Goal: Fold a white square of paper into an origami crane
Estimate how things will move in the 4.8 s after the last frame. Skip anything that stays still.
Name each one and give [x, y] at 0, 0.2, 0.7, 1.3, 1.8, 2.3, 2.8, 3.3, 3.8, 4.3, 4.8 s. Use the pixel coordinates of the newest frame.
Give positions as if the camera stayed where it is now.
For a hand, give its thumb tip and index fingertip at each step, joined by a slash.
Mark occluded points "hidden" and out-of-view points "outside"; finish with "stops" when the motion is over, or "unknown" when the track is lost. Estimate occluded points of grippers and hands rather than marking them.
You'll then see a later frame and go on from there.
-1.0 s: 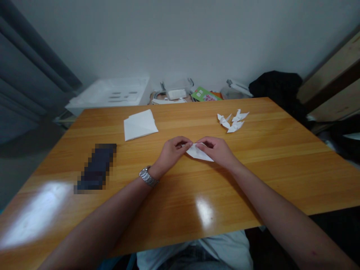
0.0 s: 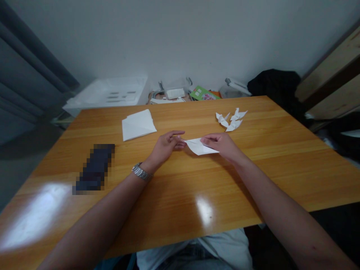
partly folded white paper crane: [199, 147] [198, 147] [196, 147] [193, 153] [194, 152] [190, 139] [191, 140] [193, 148] [193, 149] [196, 149] [193, 146]
left hand: [182, 136]/[184, 133] [183, 134]/[186, 136] [188, 142]/[189, 141] [191, 145]/[191, 146] [193, 148]/[192, 147] [187, 141]/[181, 143] [191, 143]/[186, 140] [189, 143]/[190, 143] [191, 145]/[191, 146] [194, 148]/[193, 145] [187, 143]/[191, 141]
right hand: [200, 140]/[198, 141] [200, 141]/[198, 142] [198, 144]/[196, 144] [198, 147]/[196, 147] [200, 139]/[201, 143] [195, 144]/[194, 137] [196, 146]/[193, 136] [197, 146]/[191, 144] [196, 145]/[194, 146] [198, 145]/[196, 144] [197, 143]/[195, 137]

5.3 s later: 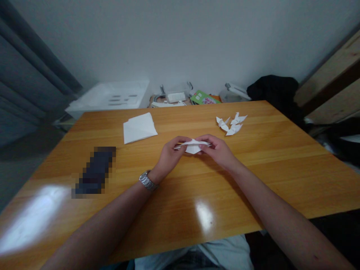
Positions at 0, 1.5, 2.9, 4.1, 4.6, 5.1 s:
partly folded white paper crane: [193, 146] [191, 147] [195, 150] [195, 156] [193, 160] [193, 160]
left hand: [187, 145]/[191, 142] [189, 142]/[189, 144] [193, 147]/[191, 149] [196, 149]/[193, 152] stops

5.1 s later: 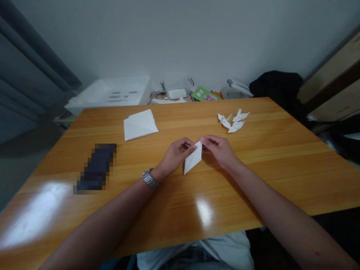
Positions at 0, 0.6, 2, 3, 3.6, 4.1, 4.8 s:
partly folded white paper crane: [193, 157] [193, 156] [194, 154] [196, 147] [201, 142] [198, 151] [198, 153]
left hand: [198, 148]/[195, 149] [197, 147]/[194, 148] [196, 146]/[194, 149] [194, 144]/[192, 146] [193, 144]/[191, 148] [194, 144]/[193, 143] [194, 144]/[192, 142]
right hand: [201, 140]/[197, 142] [198, 142]/[197, 143] [197, 145]/[195, 146] [200, 142]/[199, 141] [205, 135]/[205, 136] [200, 142]/[201, 142] [197, 146]/[194, 143]

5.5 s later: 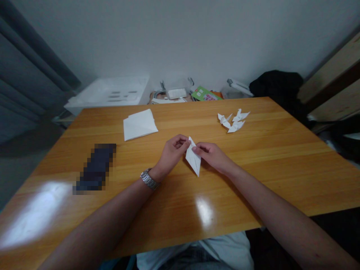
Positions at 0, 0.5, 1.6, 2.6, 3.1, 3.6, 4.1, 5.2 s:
partly folded white paper crane: [193, 157] [194, 158] [194, 160] [195, 158] [193, 152] [194, 152] [189, 148] [193, 148]
left hand: [192, 142]/[191, 144] [191, 141]/[190, 145] [191, 139]/[190, 147] [195, 143]/[194, 147] [188, 137]/[190, 144] [180, 132]/[190, 141] [184, 135]/[186, 140] [192, 159]/[191, 149]
right hand: [192, 149]/[193, 155] [192, 151]/[194, 156] [191, 152]/[193, 158] [193, 150]/[195, 157] [194, 148]/[192, 152] [194, 147]/[193, 153] [192, 150]/[194, 158] [198, 142]/[196, 141]

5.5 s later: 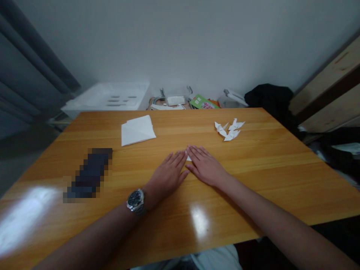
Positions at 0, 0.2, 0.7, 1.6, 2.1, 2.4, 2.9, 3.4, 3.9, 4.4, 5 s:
left hand: [188, 172]/[188, 156] [184, 173]/[186, 157] [176, 165]/[175, 156] [184, 174]/[186, 160] [187, 166]/[189, 158] [186, 165]/[188, 160] [187, 162]/[187, 161] [187, 161]/[187, 160] [186, 160]/[186, 161] [186, 159]/[186, 159] [186, 158]/[187, 157]
right hand: [187, 165]/[186, 149] [188, 169]/[187, 150] [186, 169]/[187, 150] [202, 157]/[200, 145] [191, 160]/[186, 156] [192, 161]/[186, 154] [191, 163]/[188, 163] [191, 160]/[188, 161] [190, 160]/[189, 161] [191, 159]/[189, 159] [192, 163]/[188, 163]

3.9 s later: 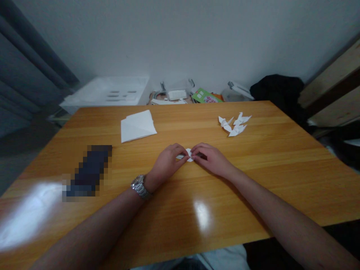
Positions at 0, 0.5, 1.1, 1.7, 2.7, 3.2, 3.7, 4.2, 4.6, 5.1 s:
left hand: [188, 157]/[188, 158] [188, 155]/[188, 156] [188, 155]/[189, 153] [187, 160]/[189, 156] [184, 160]/[186, 157] [186, 162]/[189, 154] [184, 161]/[189, 154] [182, 160]/[186, 153] stops
right hand: [192, 157]/[191, 158] [193, 155]/[191, 156] [194, 160]/[190, 159] [197, 161]/[190, 155] [199, 160]/[190, 155] [199, 160]/[190, 154] [199, 161]/[189, 154] [202, 162]/[192, 156] [197, 170]/[189, 160] [200, 161]/[192, 155]

